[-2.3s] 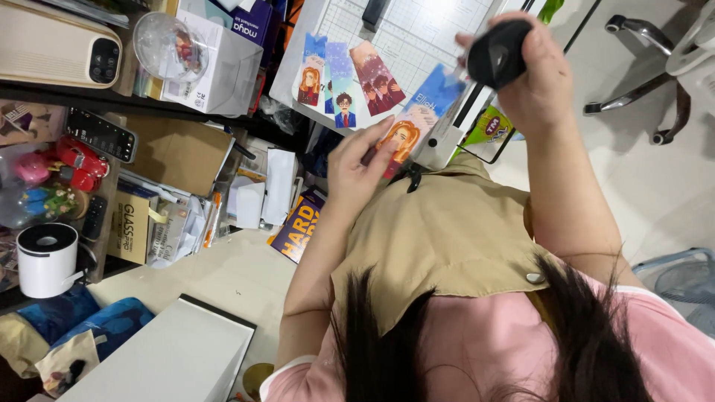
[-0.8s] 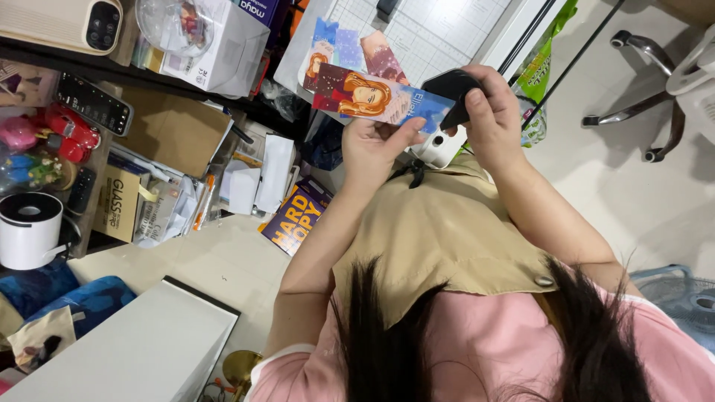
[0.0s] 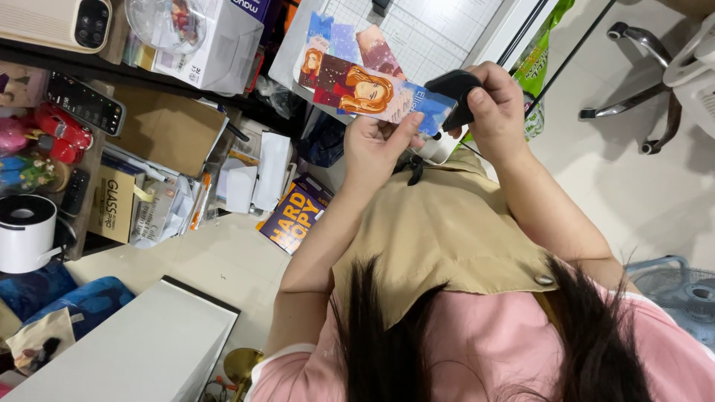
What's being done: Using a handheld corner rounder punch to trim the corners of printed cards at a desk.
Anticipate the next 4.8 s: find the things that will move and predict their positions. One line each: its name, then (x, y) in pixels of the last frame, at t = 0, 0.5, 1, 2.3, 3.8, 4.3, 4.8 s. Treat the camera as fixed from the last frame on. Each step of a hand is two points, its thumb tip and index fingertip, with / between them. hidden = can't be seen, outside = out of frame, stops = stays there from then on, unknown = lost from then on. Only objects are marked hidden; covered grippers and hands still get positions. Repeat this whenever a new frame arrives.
black corner rounder punch: (455, 95) (454, 94) (455, 94) (464, 99) (522, 74) (483, 147) (490, 151)
blue and red bookmark with orange-haired girl: (383, 96) (382, 95) (383, 93) (387, 91) (387, 106) (373, 94) (403, 120)
left hand: (418, 116)/(416, 124) (418, 115)/(415, 124) (418, 114)/(414, 118) (425, 118)/(419, 119) (419, 137)/(414, 139) (407, 121)/(403, 123) (389, 144)/(403, 119)
right hand: (473, 91)/(467, 96) (472, 91)/(464, 94) (475, 91)/(465, 95) (469, 97)/(443, 90) (550, 67)/(506, 67) (511, 153)/(482, 143) (516, 160)/(484, 146)

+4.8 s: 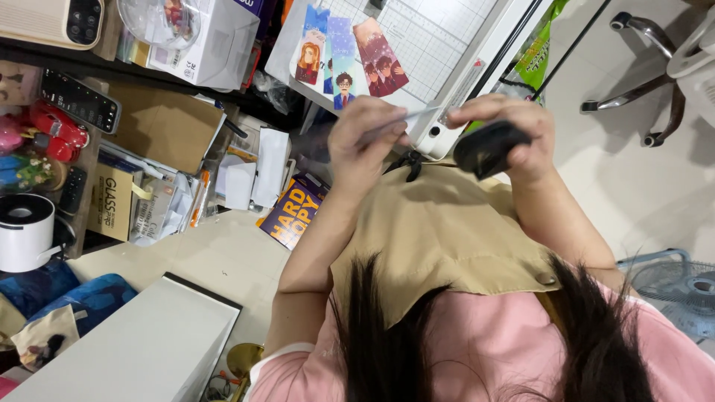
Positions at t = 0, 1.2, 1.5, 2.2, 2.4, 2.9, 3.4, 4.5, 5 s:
black corner rounder punch: (488, 148) (469, 112) (470, 110) (485, 83) (498, 76) (474, 72) (474, 65) (486, 81) (496, 89)
blue and red bookmark with orange-haired girl: (400, 118) (427, 167) (428, 166) (410, 135) (387, 98) (414, 109) (430, 117) (437, 128) (445, 137)
left hand: (386, 143)/(400, 117) (424, 152)/(441, 141) (425, 146)/(443, 134) (419, 135)/(423, 112) (409, 128)/(389, 100) (422, 140)/(380, 79) (419, 125)/(416, 76) (422, 138)/(431, 93) (429, 147)/(438, 98)
right hand: (514, 158)/(483, 143) (477, 105)/(454, 113) (475, 103)/(449, 106) (500, 71)/(489, 92) (516, 63)/(506, 85) (489, 64)/(485, 82) (484, 59)/(480, 80) (498, 78)/(470, 82) (508, 86)/(480, 91)

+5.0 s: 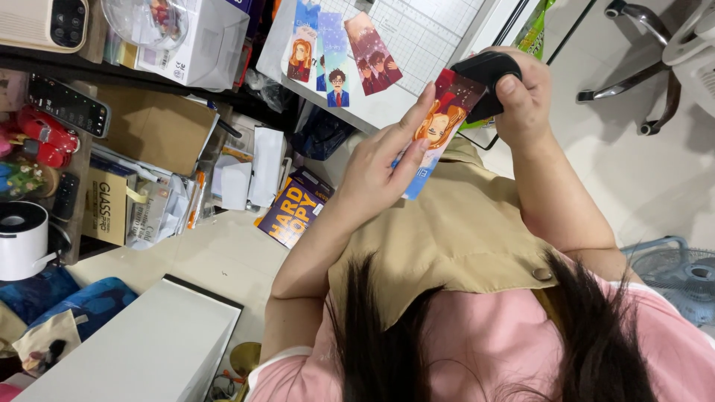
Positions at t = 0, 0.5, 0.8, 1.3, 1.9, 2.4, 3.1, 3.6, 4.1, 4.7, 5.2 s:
black corner rounder punch: (488, 82) (489, 85) (484, 84) (484, 82) (490, 74) (465, 93) (460, 92) (459, 91) (460, 93) (463, 96) (497, 88)
blue and red bookmark with orange-haired girl: (437, 132) (438, 133) (435, 133) (437, 129) (422, 115) (386, 115) (390, 110) (388, 110) (391, 113) (392, 114) (408, 103)
left hand: (421, 142)/(429, 92) (422, 144)/(430, 92) (421, 143)/(429, 92) (422, 138)/(429, 88) (406, 132)/(410, 89) (408, 130)/(427, 119) (413, 128)/(429, 118) (411, 124)/(428, 114) (406, 127)/(431, 114) (409, 131)/(434, 115) (377, 115)/(405, 93)
right hand: (500, 78)/(472, 84) (499, 81)/(480, 93) (494, 79)/(491, 93) (497, 76)/(487, 93) (508, 62)/(488, 85) (477, 80)/(470, 99) (470, 80)/(472, 102) (468, 79)/(472, 102) (467, 82)/(460, 103) (469, 87)/(457, 99) (515, 80)/(492, 83)

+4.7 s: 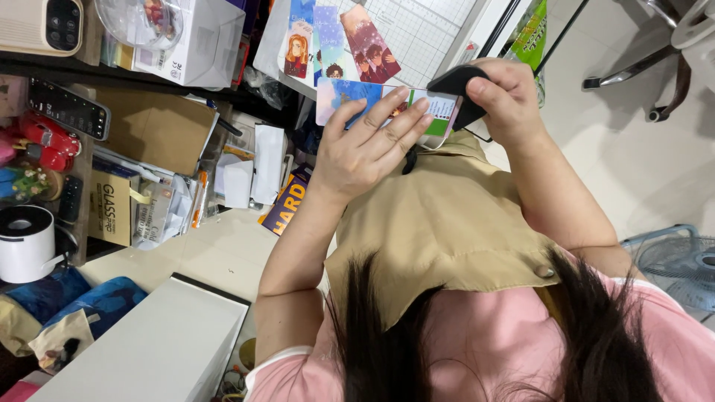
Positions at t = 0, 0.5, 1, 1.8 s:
black corner rounder punch: (461, 92) (496, 83) (449, 86) (442, 81)
blue and red bookmark with orange-haired girl: (388, 113) (404, 101) (388, 83) (356, 103)
left hand: (405, 130)/(431, 113) (373, 113)/(401, 91) (355, 121)/(310, 57) (387, 106)/(382, 103)
right hand: (467, 82)/(455, 94) (515, 74)/(491, 77) (459, 82)/(447, 76) (459, 67)/(436, 75)

